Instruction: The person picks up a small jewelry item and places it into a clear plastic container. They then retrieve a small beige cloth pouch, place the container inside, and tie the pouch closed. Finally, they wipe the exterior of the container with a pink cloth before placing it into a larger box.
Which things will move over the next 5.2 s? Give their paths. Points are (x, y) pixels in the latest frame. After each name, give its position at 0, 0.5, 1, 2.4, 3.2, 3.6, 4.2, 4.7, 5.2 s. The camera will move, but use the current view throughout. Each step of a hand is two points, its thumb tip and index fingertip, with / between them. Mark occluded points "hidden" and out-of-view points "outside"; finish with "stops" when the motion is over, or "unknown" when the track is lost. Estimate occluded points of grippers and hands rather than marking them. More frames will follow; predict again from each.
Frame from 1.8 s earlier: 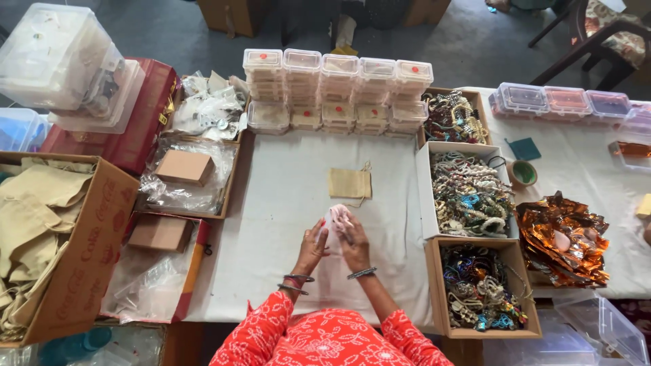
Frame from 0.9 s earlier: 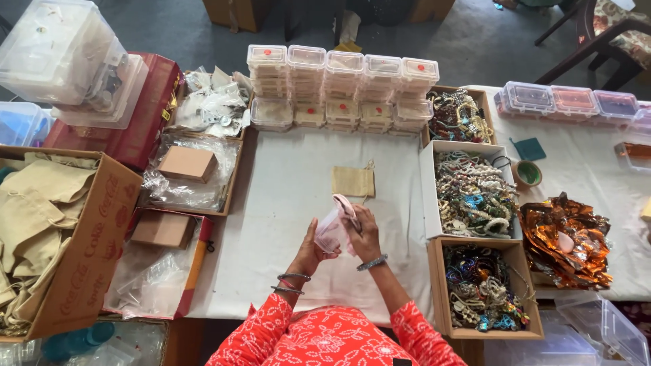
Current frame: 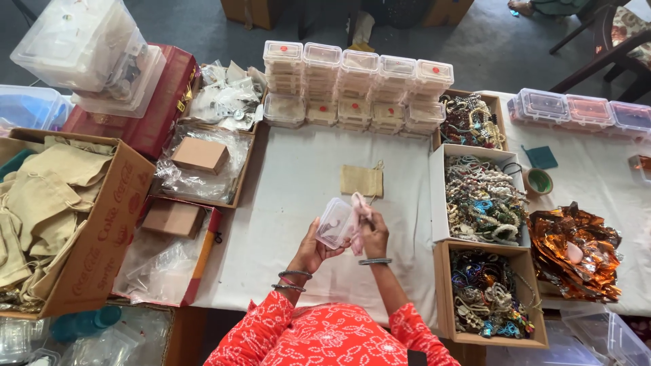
small clear hinged plastic container: (335, 224) (337, 236) (329, 232) (323, 219) (321, 225) (326, 231) (316, 219) (330, 216) (324, 229)
pink cloth: (359, 216) (368, 216) (345, 218) (354, 246) (334, 220) (339, 209) (389, 231) (392, 237) (392, 237)
left hand: (317, 218)/(339, 225) (327, 225)/(338, 227) (319, 223)/(328, 225) (314, 220)/(324, 211) (311, 219)/(329, 213) (314, 218)/(334, 215) (302, 212)/(304, 197) (297, 223)/(302, 202) (306, 216)/(320, 213)
right hand: (358, 218)/(358, 209) (370, 213)/(367, 205) (355, 221)/(353, 213) (361, 250)/(351, 242) (337, 237)/(329, 225) (338, 232)/(331, 214) (349, 236)/(353, 219) (345, 217)/(343, 209) (360, 219)/(366, 206)

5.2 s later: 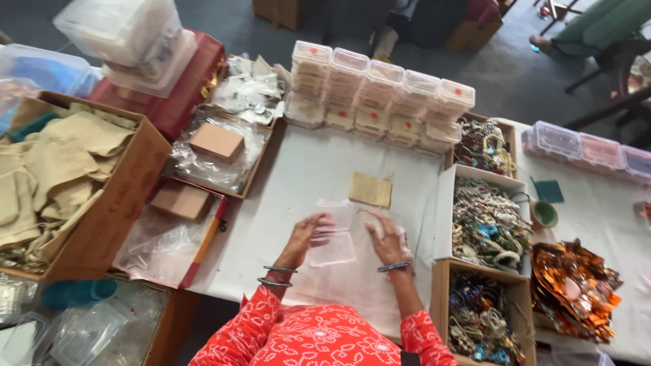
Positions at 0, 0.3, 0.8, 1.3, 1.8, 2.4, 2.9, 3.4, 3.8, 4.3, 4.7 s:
small clear hinged plastic container: (332, 233) (325, 230) (323, 227) (321, 214) (327, 216) (326, 207) (327, 206) (323, 207) (318, 204) stops
pink cloth: (404, 244) (384, 241) (336, 208) (328, 217) (346, 238) (334, 227) (322, 237) (313, 247) (311, 266) (316, 223) (312, 270)
left hand: (316, 217)/(329, 216) (305, 213)/(320, 212) (316, 216)/(328, 213) (309, 216)/(318, 201) (313, 212)/(319, 200) (312, 211)/(323, 203) (314, 209)/(323, 204) (313, 204)/(320, 199) (304, 202)/(316, 201) (301, 198)/(314, 200) (310, 201)/(318, 196)
right hand: (368, 228)/(375, 216) (384, 252)/(390, 237) (327, 224)/(330, 209) (325, 224)/(327, 215) (352, 221)/(351, 213) (343, 237)/(339, 223) (324, 230)/(328, 219) (314, 249)/(308, 239) (313, 247)/(308, 231) (323, 234)/(322, 215) (312, 246)/(305, 234)

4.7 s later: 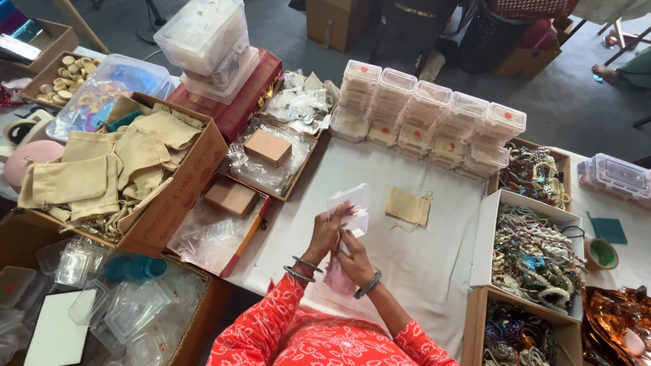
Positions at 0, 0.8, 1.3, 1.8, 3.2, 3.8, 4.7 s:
small clear hinged plastic container: (351, 208) (324, 207) (335, 216) (361, 230) (349, 213) (352, 223) (370, 229)
pink cloth: (340, 272) (370, 247) (360, 241) (379, 233) (367, 255) (370, 232) (386, 237)
left hand: (343, 207)/(351, 204) (305, 203)/(323, 197) (318, 211)/(337, 206) (340, 207)/(357, 208) (326, 211)/(343, 204) (351, 225)/(365, 224) (371, 241)/(380, 236)
right hand: (340, 252)/(335, 240) (381, 235)/(373, 225) (366, 231)/(370, 222) (391, 234)/(386, 229) (383, 240)/(385, 230) (370, 252)/(365, 236) (392, 232)/(390, 217)

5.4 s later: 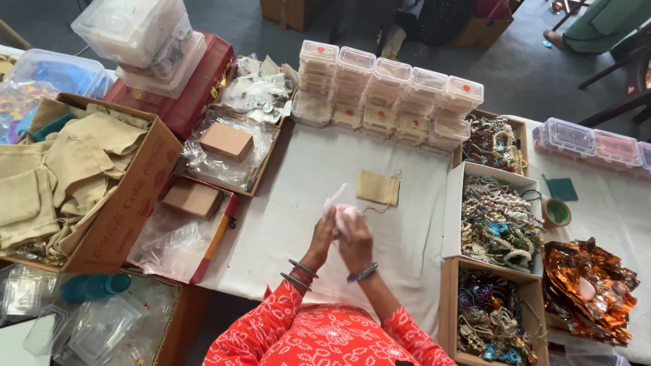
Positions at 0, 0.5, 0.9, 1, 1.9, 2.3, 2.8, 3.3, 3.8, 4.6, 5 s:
small clear hinged plastic container: (337, 202) (345, 213) (348, 216) (346, 216) (333, 210) (337, 208) (335, 209) (333, 206) (329, 206) (344, 207) (347, 211)
pink cloth: (346, 217) (346, 228) (348, 231) (364, 220) (339, 231) (335, 230) (334, 237) (338, 228) (346, 263) (335, 257) (352, 244)
left hand: (330, 208)/(343, 205) (329, 211)/(350, 219) (334, 211)/(348, 210) (337, 212)/(350, 212) (311, 203)/(333, 197) (319, 204)/(340, 200) (318, 200)/(337, 203) (317, 198)/(338, 206) (298, 197)/(321, 197) (322, 203)/(336, 207) (332, 210)/(344, 216)
right hand: (345, 227)/(345, 208) (347, 231)/(341, 213) (352, 241)/(341, 230) (366, 230)/(355, 216) (337, 248)/(331, 230) (334, 239)/(337, 235) (333, 247)/(328, 238) (339, 238)/(338, 223) (360, 246)/(354, 235) (349, 237)/(338, 230) (364, 227)/(361, 216)

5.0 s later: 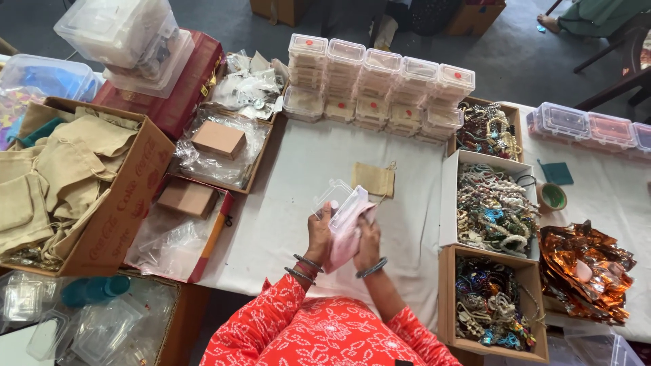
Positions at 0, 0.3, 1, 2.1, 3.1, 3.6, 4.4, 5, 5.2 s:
small clear hinged plastic container: (342, 203) (331, 201) (335, 220) (337, 218) (334, 220) (333, 219) (338, 220) stops
pink cloth: (348, 236) (340, 259) (388, 246) (322, 229) (348, 206) (321, 211) (360, 226) (338, 230) (331, 233)
left hand: (327, 203)/(340, 208) (314, 196)/(320, 202) (324, 223)/(300, 206) (323, 246)/(322, 218) stops
right hand: (360, 219)/(356, 208) (351, 234)/(346, 229) (384, 258)/(387, 239) (326, 237)/(324, 223) (347, 217)/(346, 203) (325, 214)/(323, 205) (363, 232)/(360, 222) (344, 239)/(345, 230) (333, 240)/(335, 233)

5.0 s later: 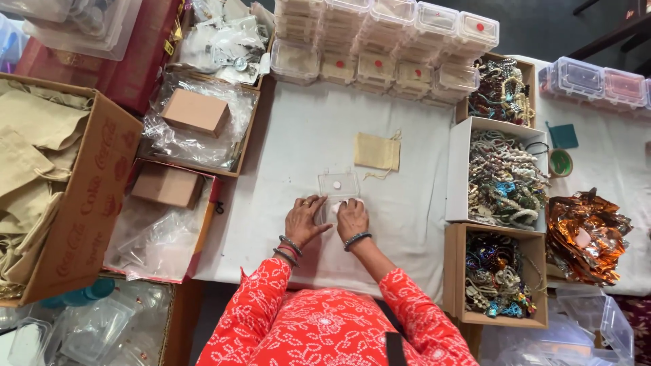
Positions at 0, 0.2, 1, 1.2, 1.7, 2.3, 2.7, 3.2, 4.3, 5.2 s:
small clear hinged plastic container: (339, 195) (339, 195) (340, 182) (338, 182) (346, 188) (334, 186) stops
pink cloth: (338, 207) (330, 210) (330, 226) (364, 195) (365, 176) (418, 229) (428, 235) stops
small beige drawstring pouch: (376, 151) (376, 151) (376, 151) (376, 151) (376, 151) (376, 151) (376, 151) (381, 149) (360, 235) (350, 232)
left hand: (330, 227)/(325, 196) (327, 227)/(325, 196) (331, 198)/(333, 189) (326, 198)/(331, 191) (335, 205)/(343, 199) (326, 212)/(322, 184) (325, 216)/(314, 193) (331, 228)/(320, 208) (345, 214)/(353, 215) (346, 229)/(338, 209)
right hand: (343, 215)/(344, 206) (331, 216)/(334, 209) (339, 228)/(339, 214) (365, 203)/(368, 188) (361, 178)/(365, 173) (413, 227)/(423, 225) (391, 172)/(402, 165) (390, 154)/(395, 151) (376, 245)/(368, 240) (389, 235)/(387, 226)

